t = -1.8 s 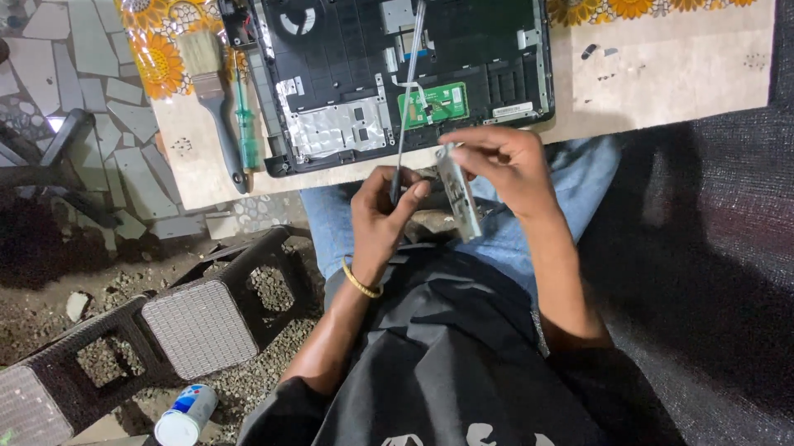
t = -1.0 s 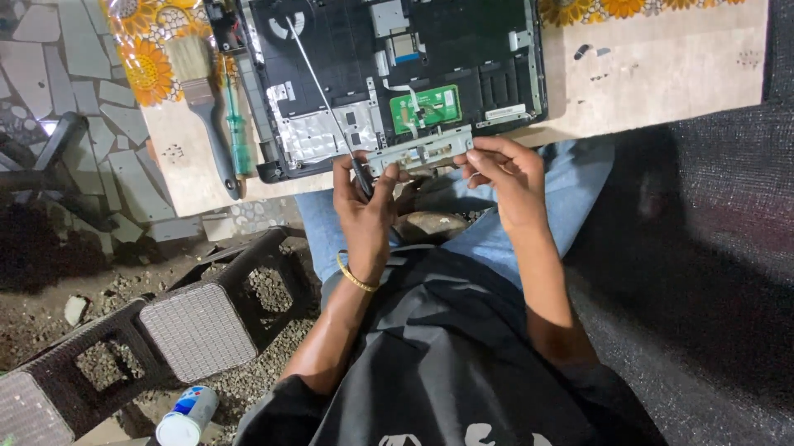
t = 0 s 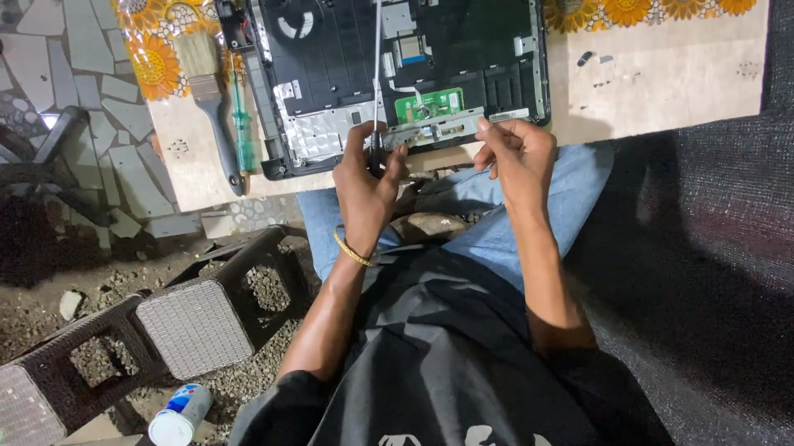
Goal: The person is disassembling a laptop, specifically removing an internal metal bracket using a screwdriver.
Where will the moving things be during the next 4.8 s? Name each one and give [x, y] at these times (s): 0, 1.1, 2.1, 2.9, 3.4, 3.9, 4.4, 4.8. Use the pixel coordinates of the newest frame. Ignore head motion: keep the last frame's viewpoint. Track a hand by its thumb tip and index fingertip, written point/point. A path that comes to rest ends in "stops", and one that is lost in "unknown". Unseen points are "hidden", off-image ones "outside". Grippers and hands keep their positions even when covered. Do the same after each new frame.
long black-handled screwdriver: [377, 77] [388, 68] [387, 85] [374, 115] [399, 121] [388, 87] [474, 90] [435, 69]
silver metal touchpad bracket: [433, 129] [433, 120] [445, 162] [450, 173] [449, 171] [458, 152] [497, 166] [502, 142]
left hand: [403, 148]/[383, 125] [404, 135]/[380, 113] [403, 166]/[393, 164] [396, 186]/[387, 179] [393, 183]/[389, 169] [391, 156]/[387, 141] [433, 158]/[431, 99] [406, 133]/[406, 100]
right hand: [479, 123]/[479, 140] [476, 126]/[485, 98] [487, 150]/[499, 140] [492, 163]/[506, 153] [492, 161]/[508, 155] [507, 138]/[517, 131] [549, 152]/[556, 143] [563, 135]/[569, 122]

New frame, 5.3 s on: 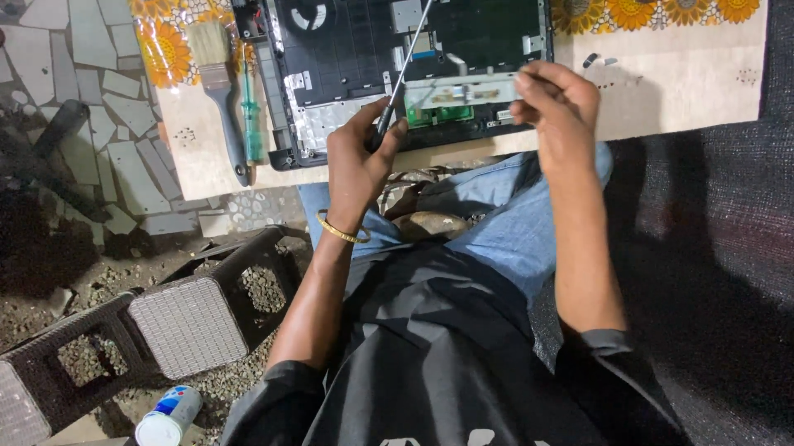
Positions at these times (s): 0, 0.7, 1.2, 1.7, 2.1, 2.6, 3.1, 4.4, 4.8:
long black-handled screwdriver: [408, 61] [409, 69] [400, 71] [403, 81] [426, 82] [424, 69] [423, 68] [414, 73] [413, 76]
silver metal touchpad bracket: [460, 92] [447, 117] [440, 118] [444, 120] stops
left hand: [400, 130]/[390, 106] [396, 134]/[388, 147] [383, 142]/[385, 124] [387, 149]/[387, 126] [411, 140]/[395, 108] stops
right hand: [521, 84]/[524, 69] [492, 103]/[494, 95] [490, 105]/[493, 96] [491, 107]/[495, 100] [490, 108]/[494, 102] [491, 109]/[493, 101] [487, 112]/[491, 102] [495, 113]/[496, 98] [495, 114]/[496, 99]

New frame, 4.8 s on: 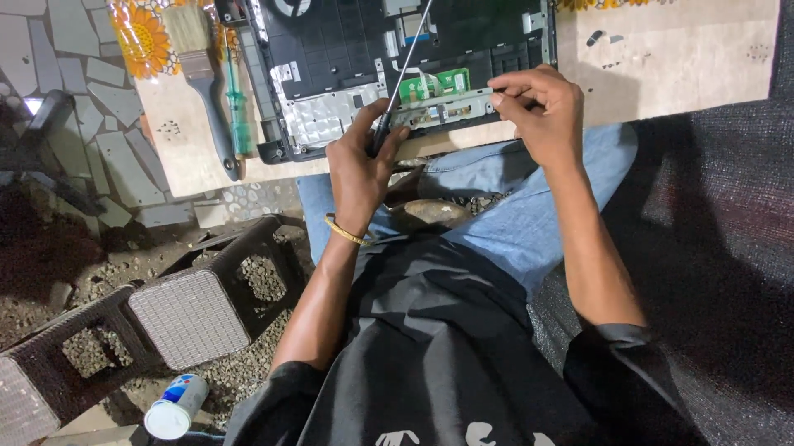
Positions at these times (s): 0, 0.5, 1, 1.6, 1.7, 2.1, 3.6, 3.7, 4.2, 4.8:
long black-handled screwdriver: [406, 64] [408, 67] [411, 73] [411, 72] [411, 72] [412, 73] [412, 90] [397, 82] [409, 66] [408, 99]
silver metal touchpad bracket: [443, 109] [443, 111] [441, 112] [440, 112] [439, 114] [440, 115] [438, 114] [439, 115] [450, 122] [451, 154]
left hand: [402, 132]/[388, 102] [403, 134]/[389, 103] [404, 136]/[391, 107] [402, 138]/[388, 107] [401, 139]/[390, 109] [401, 141]/[389, 111] [388, 171]/[382, 131] [391, 164]/[377, 122] [414, 151]/[413, 132] [411, 170]/[405, 159]
right hand: [492, 102]/[493, 86] [490, 103]/[493, 85] [490, 101]/[492, 83] [489, 103]/[491, 88] [489, 105]/[490, 89] [489, 108]/[489, 92] [488, 104]/[492, 90] [489, 105]/[492, 90] [489, 105]/[494, 99] [498, 142]/[507, 133]

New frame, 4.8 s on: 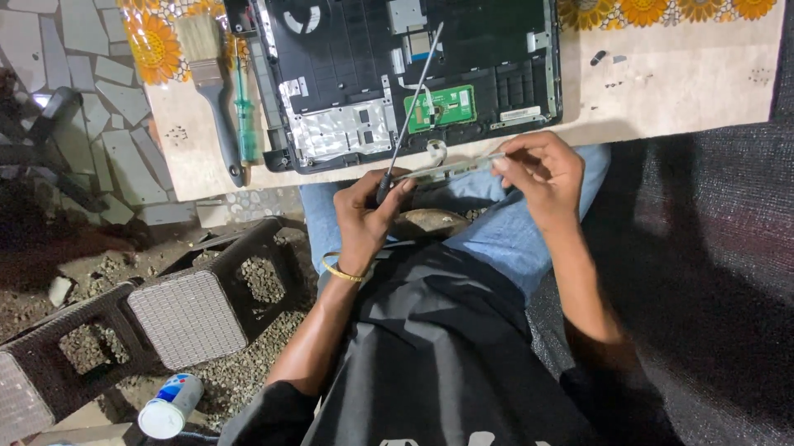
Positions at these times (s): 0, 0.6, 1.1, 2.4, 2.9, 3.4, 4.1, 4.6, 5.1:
long black-handled screwdriver: [411, 114] [393, 94] [393, 95] [418, 102] [407, 90] [415, 80] [434, 82] [429, 78] [429, 73]
silver metal touchpad bracket: [452, 170] [444, 163] [438, 152] [444, 163] [441, 156] [451, 122] [445, 130] stops
left hand: [411, 184]/[406, 173] [401, 172]/[400, 180] [399, 177]/[386, 150] [402, 179]/[400, 161] [406, 161]/[398, 141] [407, 142]/[397, 128] [404, 142]/[397, 122] stops
right hand: [498, 159]/[508, 151] [491, 153]/[494, 149] [485, 139]/[492, 133] [490, 144]/[498, 143] [486, 153]/[494, 152] [490, 124]/[498, 103] [488, 120]/[495, 111] stops

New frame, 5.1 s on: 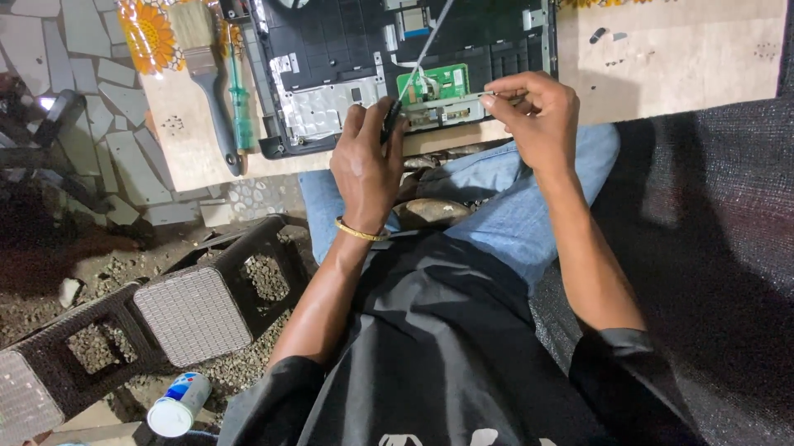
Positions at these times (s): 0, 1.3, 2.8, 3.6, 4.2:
long black-handled screwdriver: [423, 53] [401, 49] [402, 61] [412, 44] [420, 47]
silver metal touchpad bracket: [440, 113] [457, 106] [466, 124] [445, 105] [444, 106]
left hand: [402, 125]/[389, 101] [409, 129]/[401, 123] [411, 141]/[398, 129] [399, 110]/[390, 96] [400, 119]/[389, 98]
right hand: [484, 102]/[489, 90] [495, 101]/[506, 80] [435, 152]/[447, 140] [495, 99]/[498, 93] [485, 98]/[492, 98]

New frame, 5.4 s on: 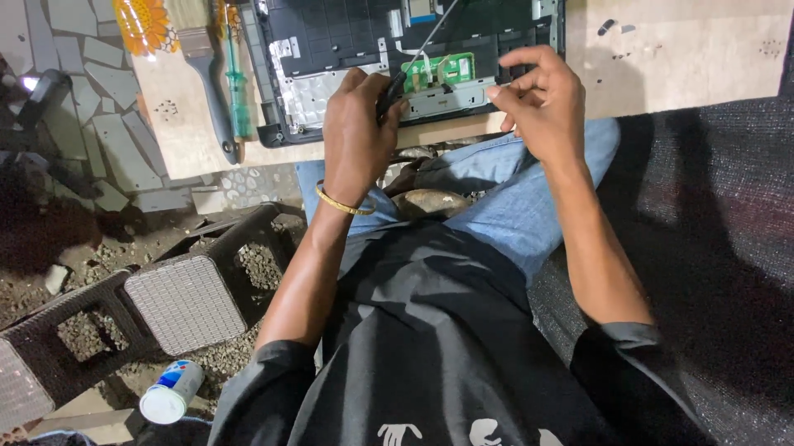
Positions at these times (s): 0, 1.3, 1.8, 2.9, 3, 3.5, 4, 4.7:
long black-handled screwdriver: [429, 40] [414, 45] [397, 54] [402, 55] [405, 61] [418, 68] [436, 73] [434, 73]
left hand: [400, 108]/[392, 89] [398, 112]/[387, 89] [389, 120]/[376, 97] [390, 123]/[379, 103] [392, 126]/[385, 103] [396, 135]/[389, 102] [404, 142]/[397, 96] [400, 141]/[396, 93]
right hand: [489, 97]/[504, 72] [495, 89]/[495, 76] [494, 91]/[492, 76] [429, 116]/[445, 77] [430, 115]/[447, 73] [432, 116]/[453, 90] [440, 124]/[455, 90] [455, 126]/[457, 83]

